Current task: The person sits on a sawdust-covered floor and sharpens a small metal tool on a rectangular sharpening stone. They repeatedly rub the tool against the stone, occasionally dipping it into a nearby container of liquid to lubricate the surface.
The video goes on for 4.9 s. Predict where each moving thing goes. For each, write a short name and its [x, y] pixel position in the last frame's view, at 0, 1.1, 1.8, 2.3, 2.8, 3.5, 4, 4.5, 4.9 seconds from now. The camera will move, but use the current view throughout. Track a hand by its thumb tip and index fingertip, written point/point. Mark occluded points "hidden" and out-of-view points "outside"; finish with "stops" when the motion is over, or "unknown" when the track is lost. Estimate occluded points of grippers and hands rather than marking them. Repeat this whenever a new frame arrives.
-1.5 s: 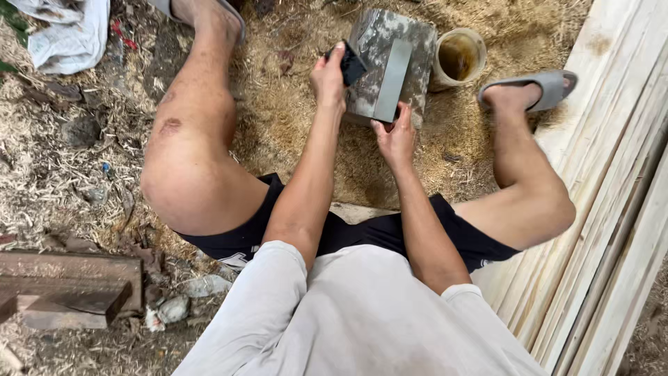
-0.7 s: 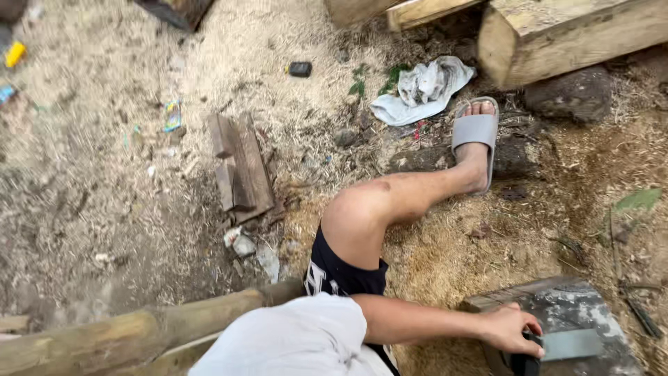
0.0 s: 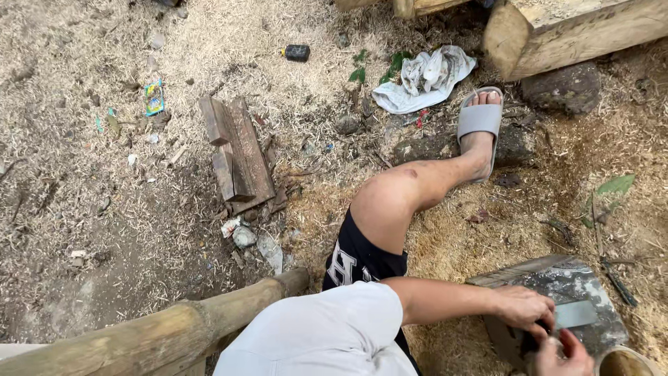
small black metal blade: [538, 336] [518, 338] [514, 339] [555, 328] [532, 323] [578, 322] [567, 318] [538, 322] [569, 322]
left hand: [549, 346]/[554, 335] [519, 335]/[534, 332] [504, 334]/[518, 327] [537, 326]/[549, 323] [531, 321]/[540, 321] [565, 319]/[579, 312] [545, 317]/[554, 313] [538, 317]/[549, 317] [560, 318]/[588, 323]
right hand: [548, 328]/[565, 326] [516, 346]/[533, 346] [501, 350]/[516, 351] [540, 345]/[554, 346] [533, 337]/[543, 338] [568, 326]/[584, 326] [546, 335]/[562, 340] [551, 333]/[567, 336] [562, 321]/[582, 326]

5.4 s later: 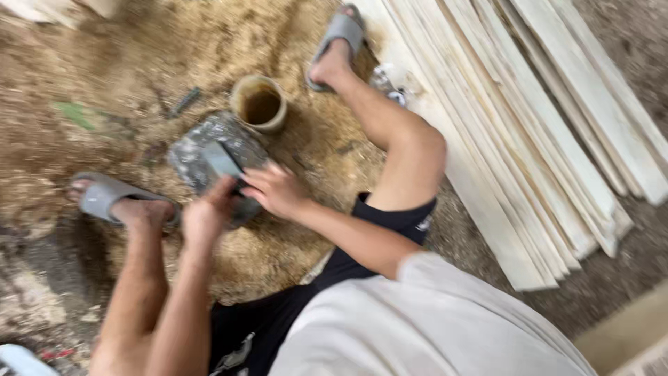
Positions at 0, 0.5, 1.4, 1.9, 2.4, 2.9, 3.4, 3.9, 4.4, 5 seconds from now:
small black metal blade: [237, 187] [219, 172] [212, 167] [218, 173] [240, 194] [248, 195] [239, 184] [210, 156] [212, 155] [244, 192]
left hand: [228, 192]/[226, 174] [218, 186]/[212, 172] [214, 190]/[209, 174] [223, 184]/[209, 178] [241, 196]/[232, 181] [240, 198]/[233, 179] [235, 190]/[230, 172] [220, 173]/[212, 157] [220, 171]/[211, 154] [238, 188]/[233, 173]
right hand: [234, 187]/[235, 170] [223, 182]/[219, 162] [223, 182]/[216, 162] [226, 181]/[220, 161] [244, 193]/[231, 175] [248, 194]/[241, 182] [249, 182]/[239, 173] [227, 171]/[221, 158] [226, 166]/[221, 155] [248, 183]/[241, 172]

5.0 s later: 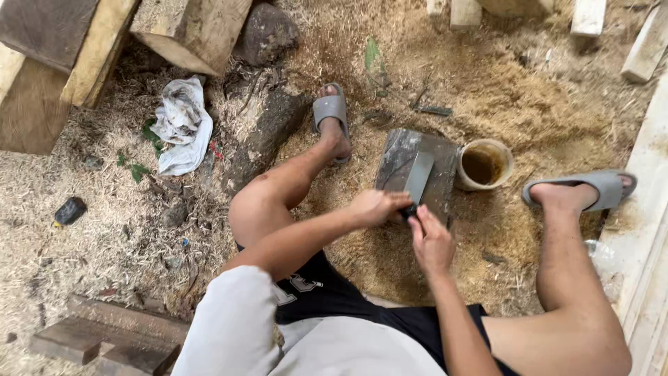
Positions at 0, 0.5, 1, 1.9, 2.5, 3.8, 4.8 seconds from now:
small black metal blade: [407, 210] [407, 222] [406, 206] [406, 200] [415, 165] [392, 214] [398, 183]
gray rectangular sharpening stone: [416, 183] [416, 183] [416, 183] [416, 183] [416, 183] [416, 183] [399, 212]
left hand: [407, 204]/[417, 192] [393, 212]/[409, 205] [402, 201]/[412, 190] [396, 199]/[410, 190] [400, 174]/[411, 161] [399, 206]/[395, 189] [405, 200]/[398, 182]
right hand: [419, 209]/[422, 198] [408, 229]/[418, 215] [411, 209]/[416, 197] [411, 207]/[418, 195] [416, 184]/[422, 172] [399, 217]/[406, 204] [403, 202]/[406, 186]

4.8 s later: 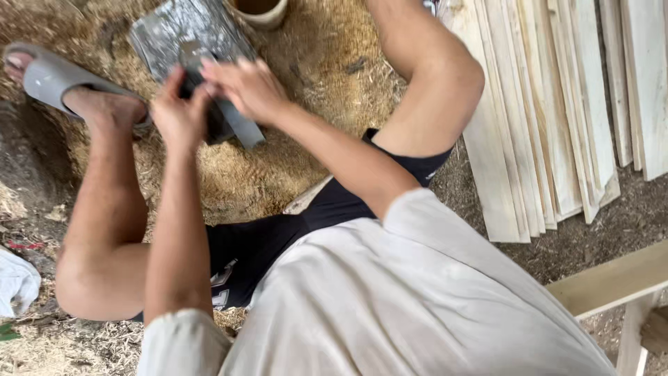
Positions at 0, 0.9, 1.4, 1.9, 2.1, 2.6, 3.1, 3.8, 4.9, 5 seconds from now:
small black metal blade: [193, 81] [189, 75] [201, 71] [214, 94] [222, 107] [227, 105] [223, 101] [202, 73] [194, 61] [180, 45]
gray rectangular sharpening stone: [229, 109] [227, 108] [234, 107] [205, 62] stops
left hand: [218, 92]/[196, 79] [218, 90]/[182, 71] [216, 78]/[181, 58] [215, 96]/[197, 82] [232, 110]/[220, 95] [224, 101]/[209, 85] [225, 98]/[209, 82] [213, 76]/[191, 57] [209, 74]/[191, 60] [202, 66]/[185, 50]
right hand: [221, 96]/[203, 78] [224, 96]/[211, 82] [231, 106]/[221, 63] [232, 105]/[235, 89] [247, 120]/[239, 99] [235, 103]/[224, 83] [234, 99]/[224, 83] [223, 83]/[213, 64] [217, 78]/[206, 58] [211, 73]/[202, 53]

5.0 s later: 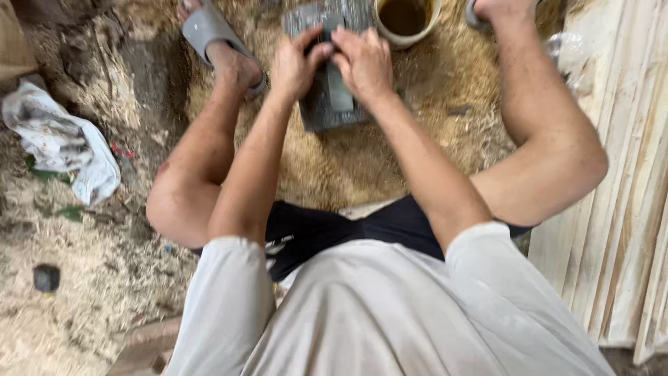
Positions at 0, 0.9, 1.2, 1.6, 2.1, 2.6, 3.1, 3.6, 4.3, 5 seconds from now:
small black metal blade: [323, 42] [326, 54] [325, 48] [328, 56] [322, 35] [320, 53] [333, 90] [338, 95] [336, 69] [328, 53]
left hand: [333, 65]/[323, 47] [335, 66]/[327, 46] [334, 67]/[324, 48] [337, 68]/[327, 50] [332, 62]/[323, 42] [330, 62]/[321, 40] [338, 87]/[329, 66] [342, 91]/[332, 73] [344, 77]/[339, 58] [335, 73]/[326, 55]
right hand: [336, 74]/[337, 54] [337, 76]/[340, 57] [337, 74]/[339, 56] [341, 79]/[342, 62] [335, 67]/[337, 45] [332, 69]/[334, 53] [339, 94]/[338, 77] [346, 97]/[347, 82] [345, 86]/[350, 73] [342, 83]/[344, 62]

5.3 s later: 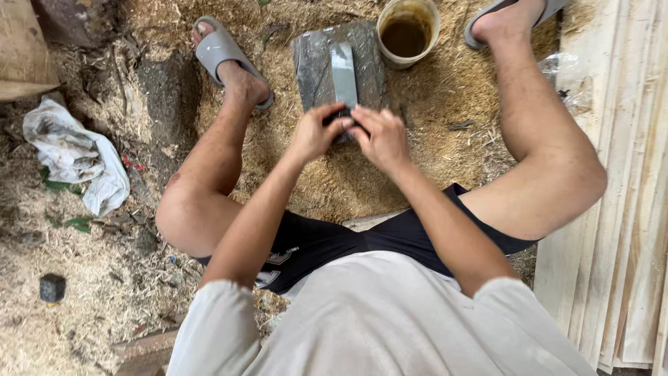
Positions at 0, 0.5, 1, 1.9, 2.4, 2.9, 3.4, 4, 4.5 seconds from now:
small black metal blade: [340, 117] [336, 87] [330, 64] [331, 72] [338, 102] [343, 121] [339, 112] [323, 68] [328, 95]
left hand: [346, 109]/[340, 91] [342, 96]/[335, 79] [337, 89]/[329, 73] [344, 84]/[334, 67] [348, 104]/[341, 89] [348, 112]/[342, 94] [344, 107]/[339, 87] [334, 83]/[324, 66] [338, 95]/[331, 76]
right hand: [346, 115]/[347, 99] [348, 98]/[345, 84] [343, 93]/[345, 80] [345, 91]/[345, 78] [347, 111]/[348, 97] [349, 114]/[347, 102] [346, 111]/[342, 96] [338, 94]/[336, 84] [336, 105]/[334, 88]

